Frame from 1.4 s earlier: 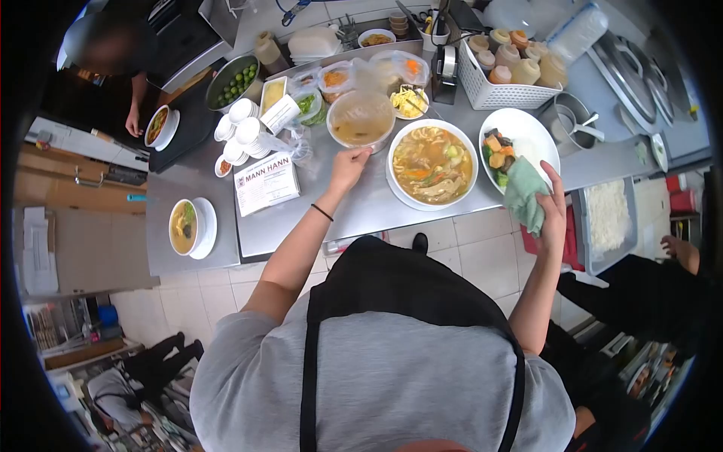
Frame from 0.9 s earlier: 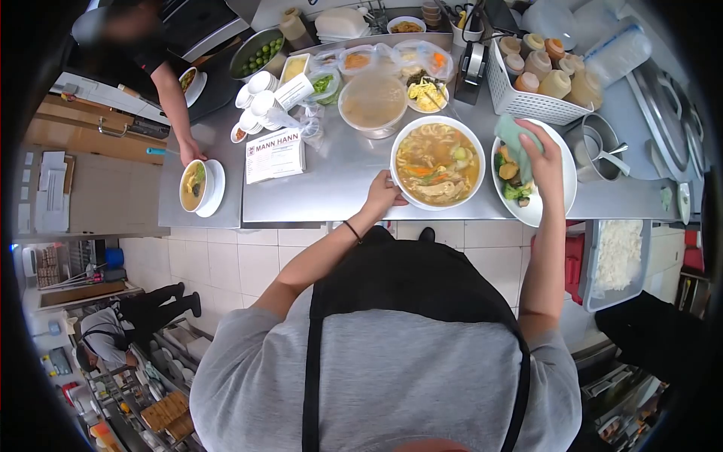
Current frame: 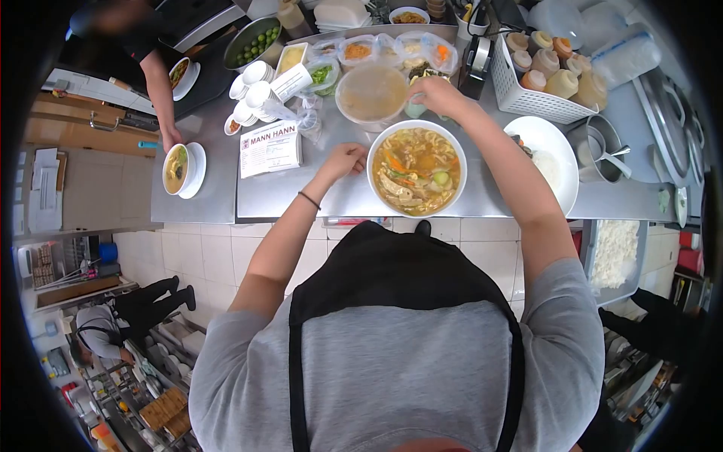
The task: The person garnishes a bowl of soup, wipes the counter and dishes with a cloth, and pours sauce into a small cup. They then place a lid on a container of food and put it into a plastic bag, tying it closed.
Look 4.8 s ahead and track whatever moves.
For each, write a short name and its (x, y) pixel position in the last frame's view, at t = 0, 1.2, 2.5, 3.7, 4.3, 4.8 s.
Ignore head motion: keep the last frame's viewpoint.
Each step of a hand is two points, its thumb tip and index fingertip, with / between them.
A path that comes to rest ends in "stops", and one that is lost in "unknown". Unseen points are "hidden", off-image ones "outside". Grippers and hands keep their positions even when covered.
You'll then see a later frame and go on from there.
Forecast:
green cloth: (416, 106) (483, 222) (346, 185) stops
left hand: (363, 148)/(368, 148) (378, 137)/(385, 133) (266, 203)/(269, 198) (285, 269)/(287, 273) (296, 246)/(296, 246) (295, 253)/(295, 254)
right hand: (417, 98)/(411, 93) (477, 214)/(471, 204) (310, 90)/(308, 88) (310, 64)/(312, 62) (415, 148)/(409, 142) (424, 161)/(416, 156)

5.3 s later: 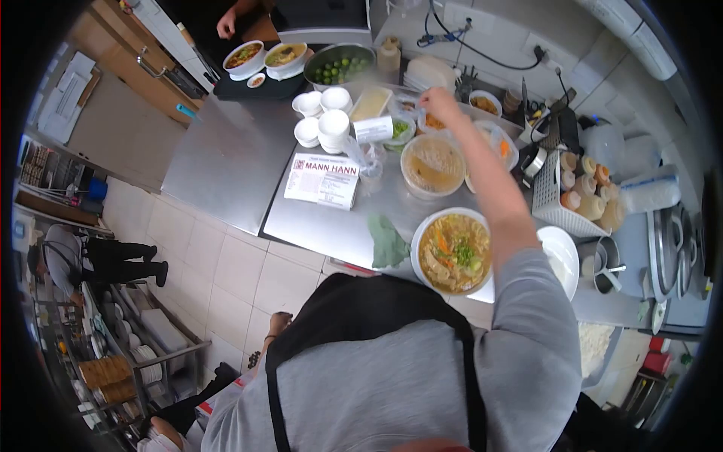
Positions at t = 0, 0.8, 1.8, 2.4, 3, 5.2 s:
green cloth: (386, 242) (386, 242) (386, 242) (340, 240) (272, 110) (205, 168)
white paper tub of fried food: hidden hidden hidden (107, 225) (107, 225) (148, 271)
wooden clothespin: hidden (260, 117) (260, 117) (249, 135) (185, 240) (137, 291)
left hand: (292, 312)/(292, 314) (292, 307)/(292, 308) (243, 160)/(241, 158) (244, 141)/(248, 137) (185, 244)/(185, 242) (139, 285)/(142, 288)
right hand: (422, 106)/(422, 104) (401, 101)/(403, 97) (487, 251)/(485, 245) (323, 247)/(320, 241) (258, 125)/(256, 113) (197, 173)/(196, 168)

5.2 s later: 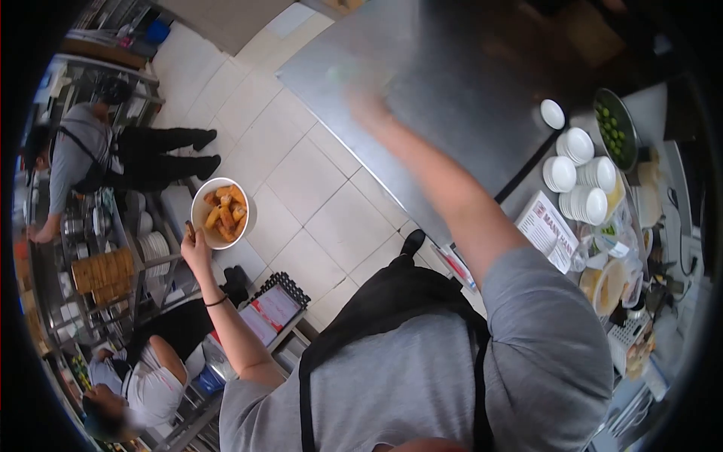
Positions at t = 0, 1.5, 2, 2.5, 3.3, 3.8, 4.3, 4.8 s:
green cloth: (359, 79) (503, 337) (546, 327) stops
white underplate: (561, 342) (561, 342) (561, 342) (561, 342) (561, 342) (563, 346) (563, 350) (567, 359)
white paper tub of fried food: (221, 212) (565, 257) (561, 244) stops
wooden clothespin: (190, 233) (532, 305) (532, 303) stops
left hand: (196, 224)/(199, 228) (539, 316)/(529, 312) (540, 316)/(536, 302) (531, 329)/(524, 323) (570, 338)/(567, 325) (588, 328)/(581, 328) (590, 330)/(586, 325) (591, 335)/(588, 325)
right hand: (353, 85)/(352, 74) (527, 369)/(526, 365) (516, 363)/(513, 361) (550, 357)/(553, 353) (565, 381)/(561, 378) (567, 377)/(567, 370) (569, 379)/(568, 365) (576, 388)/(576, 372)

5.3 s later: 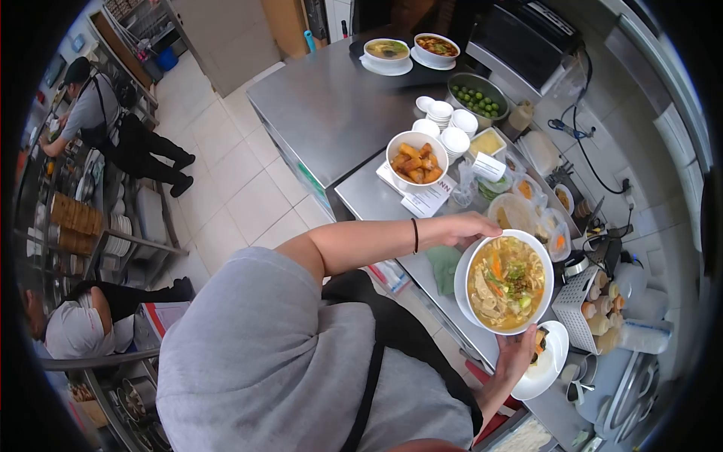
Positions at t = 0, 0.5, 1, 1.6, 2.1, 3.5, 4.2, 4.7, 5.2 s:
green cloth: (444, 269) (444, 269) (444, 269) (444, 269) (450, 261) (489, 281) (491, 279) (492, 279) (483, 277)
large white bowl of noodle soup: (507, 282) (419, 162) (321, 107) (326, 113) stops
white underplate: (491, 285) (407, 171) (324, 118) (326, 125) stops
left hand: (501, 228)/(501, 232) (394, 104)/(404, 116) (300, 78)/(309, 86) (305, 92)/(312, 100) (316, 58)/(319, 55) (682, 133)/(683, 128) (641, 77)/(640, 70) (635, 82)/(636, 83) (636, 89)/(635, 87)
right hand: (534, 324)/(529, 315) (466, 202)/(466, 197) (353, 117)/(354, 119) (351, 119)/(358, 123) (450, 265)/(453, 254) (485, 291)/(486, 285) (488, 290)/(489, 286) (486, 290)/(488, 285) (472, 289)/(478, 286)

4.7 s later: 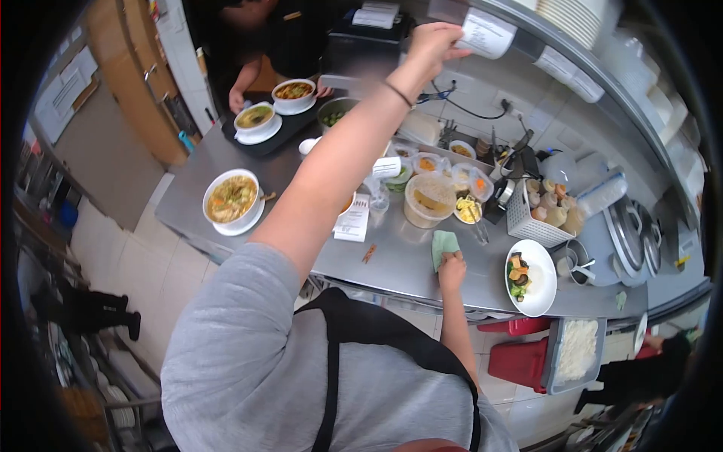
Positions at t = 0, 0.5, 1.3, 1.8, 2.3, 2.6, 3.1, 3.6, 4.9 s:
green cloth: (445, 247) (436, 251) (440, 265) (440, 265) (440, 265) (461, 252) (499, 225) (470, 217) (478, 280)
white plate of rice and vegetables: (531, 278) (531, 278) (531, 278) (530, 277) (509, 276) (462, 241) (435, 249) (437, 255) (171, 184)
left hand: (462, 30)/(464, 29) (466, 34)/(465, 33) (455, 42)/(456, 41) (453, 56)/(455, 55) (474, 221)/(474, 228) (434, 205)/(443, 213) (399, 198)/(413, 209) (405, 206)/(418, 216) (140, 200)/(149, 192)
right hand: (446, 258)/(444, 253) (435, 265)/(437, 259) (507, 303)/(511, 306) (523, 303)/(524, 297) (510, 316)/(518, 306) (482, 286)/(481, 275) (495, 237)/(497, 223) (484, 229)/(471, 224) (465, 243)/(469, 232)

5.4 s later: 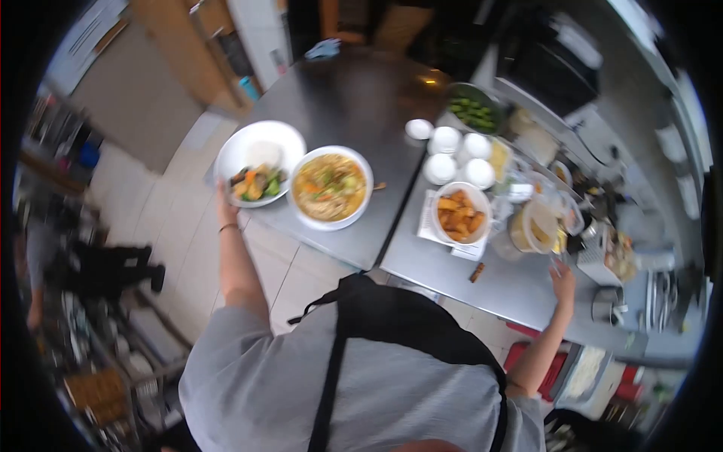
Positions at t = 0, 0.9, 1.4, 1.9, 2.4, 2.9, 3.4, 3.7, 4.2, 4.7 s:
long printed paper receipt: hidden (602, 61) (602, 61) (602, 61) (602, 61) (589, 49) (619, 180) (582, 247) (579, 256) (604, 258)
left hand: (219, 175)/(229, 170) (626, 142)/(627, 136) (672, 170)/(673, 161) (672, 157)/(673, 156) (676, 150)/(676, 148) (583, 36)/(569, 13) (605, 190)/(606, 184) (581, 239)/(574, 218) (573, 232)/(578, 239) (606, 218)/(587, 211)
right hand: (551, 266)/(557, 258) (560, 311)/(566, 305) (568, 307)/(573, 305) (568, 307)/(573, 304) (568, 306)/(574, 304) (555, 310)/(562, 305) (600, 267)/(619, 242) (596, 254)/(604, 231) (591, 273)/(591, 260) (618, 259)/(622, 244)

